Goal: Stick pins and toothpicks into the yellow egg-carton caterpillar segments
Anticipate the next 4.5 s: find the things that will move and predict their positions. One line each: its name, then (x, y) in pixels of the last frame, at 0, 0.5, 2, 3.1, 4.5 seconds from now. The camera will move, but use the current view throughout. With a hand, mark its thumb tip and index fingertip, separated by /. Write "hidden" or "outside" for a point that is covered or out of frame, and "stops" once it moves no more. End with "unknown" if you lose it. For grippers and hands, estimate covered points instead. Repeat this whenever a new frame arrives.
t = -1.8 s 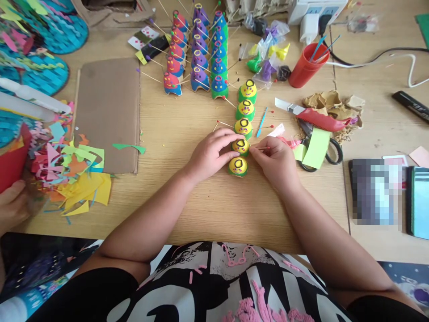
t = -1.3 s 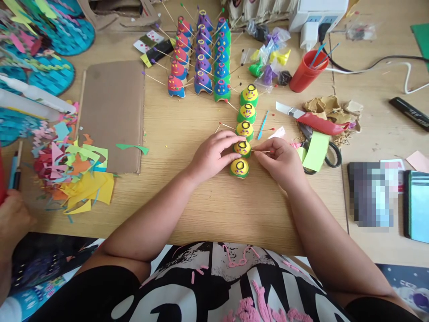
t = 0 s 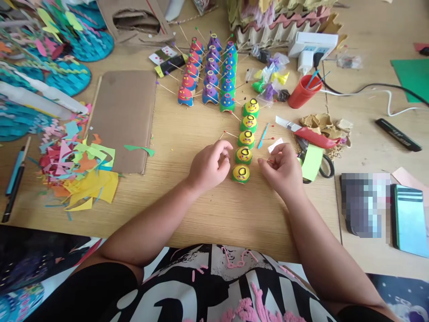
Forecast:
left hand: (224, 159)/(231, 150) (229, 158)/(234, 150) (245, 181)/(243, 178) (241, 177)/(244, 177) (214, 144)/(215, 146)
right hand: (259, 162)/(271, 155) (271, 165)/(277, 164) (249, 178)/(243, 174) (246, 174)/(246, 176) (260, 166)/(260, 166)

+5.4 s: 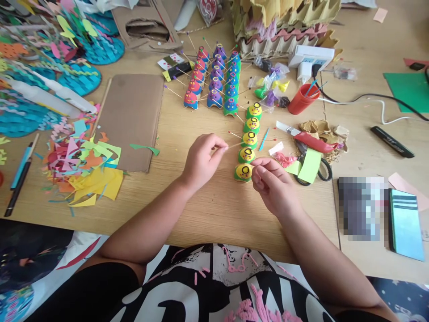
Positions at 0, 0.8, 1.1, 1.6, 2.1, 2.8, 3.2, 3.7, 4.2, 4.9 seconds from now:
wooden toothpick: (251, 165) (256, 170) (256, 170) (267, 160) (263, 166) (263, 166) (263, 171) (272, 166) (250, 172) (245, 174)
left hand: (225, 148)/(225, 151) (227, 149)/(225, 148) (230, 150)/(230, 150) (239, 155)/(237, 153) (245, 165)/(249, 164) (249, 172)/(245, 171) (248, 171)/(245, 169) (242, 163)/(240, 166) (244, 165)/(248, 163) (243, 168)/(245, 169)
right hand: (256, 166)/(253, 165) (263, 161)/(266, 173) (258, 170)/(262, 170) (259, 165)/(264, 170) (256, 166)/(260, 168) (256, 168)/(259, 169) (252, 170)/(255, 171) (259, 164)/(264, 169) (246, 180)/(255, 194) (242, 179)/(248, 189)

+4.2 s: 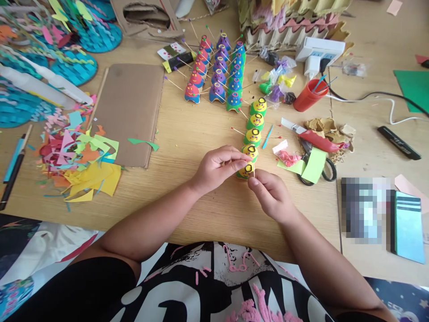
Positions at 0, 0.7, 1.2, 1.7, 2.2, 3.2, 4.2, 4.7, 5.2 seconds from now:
left hand: (248, 163)/(252, 161) (248, 166)/(249, 168) (249, 170)/(252, 166) (246, 165)/(251, 168) (248, 164)/(249, 170) (251, 174)/(255, 166) (250, 170)/(248, 174) stops
right hand: (249, 179)/(258, 193) (246, 178)/(251, 188) (249, 176)/(256, 190) stops

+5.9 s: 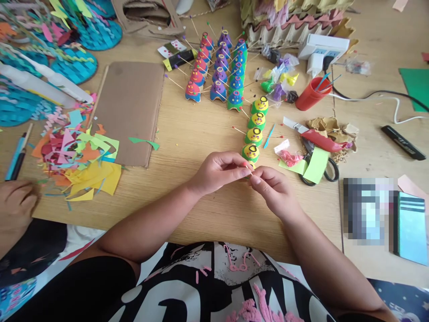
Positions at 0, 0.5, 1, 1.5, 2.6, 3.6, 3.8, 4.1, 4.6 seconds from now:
wooden toothpick: (249, 173) (237, 153) (231, 144) (232, 147) (240, 158) (242, 165) (242, 165) (242, 168) (239, 165)
left hand: (252, 170)/(250, 171) (241, 154)/(239, 157) (235, 147)/(231, 146) (238, 149)/(235, 149) (245, 161)/(239, 160) (246, 166)/(240, 165) (246, 167)/(240, 165) (248, 172)/(242, 170) (246, 168)/(238, 167)
right hand: (250, 177)/(252, 186) (264, 165)/(259, 171) (279, 153)/(287, 142) (263, 161)/(271, 149) (255, 173)/(252, 168) (254, 178)/(252, 178) (254, 178)/(252, 179) (254, 180)/(252, 185) (251, 184)/(250, 187)

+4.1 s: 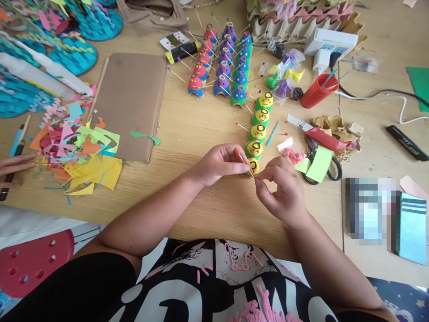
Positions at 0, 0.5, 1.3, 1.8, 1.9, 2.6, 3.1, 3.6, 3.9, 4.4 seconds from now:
wooden toothpick: (246, 165) (243, 162) (236, 145) (235, 143) (235, 145) (237, 144) stops
left hand: (252, 169)/(245, 167) (251, 165)/(242, 164) (243, 148)/(235, 147) (243, 145)/(238, 145) stops
right hand: (257, 178)/(256, 182) (254, 181)/(253, 184) (270, 169)/(275, 182) (269, 160)/(274, 143) (263, 157)/(267, 142) (256, 152)/(257, 142) (255, 151)/(255, 144) stops

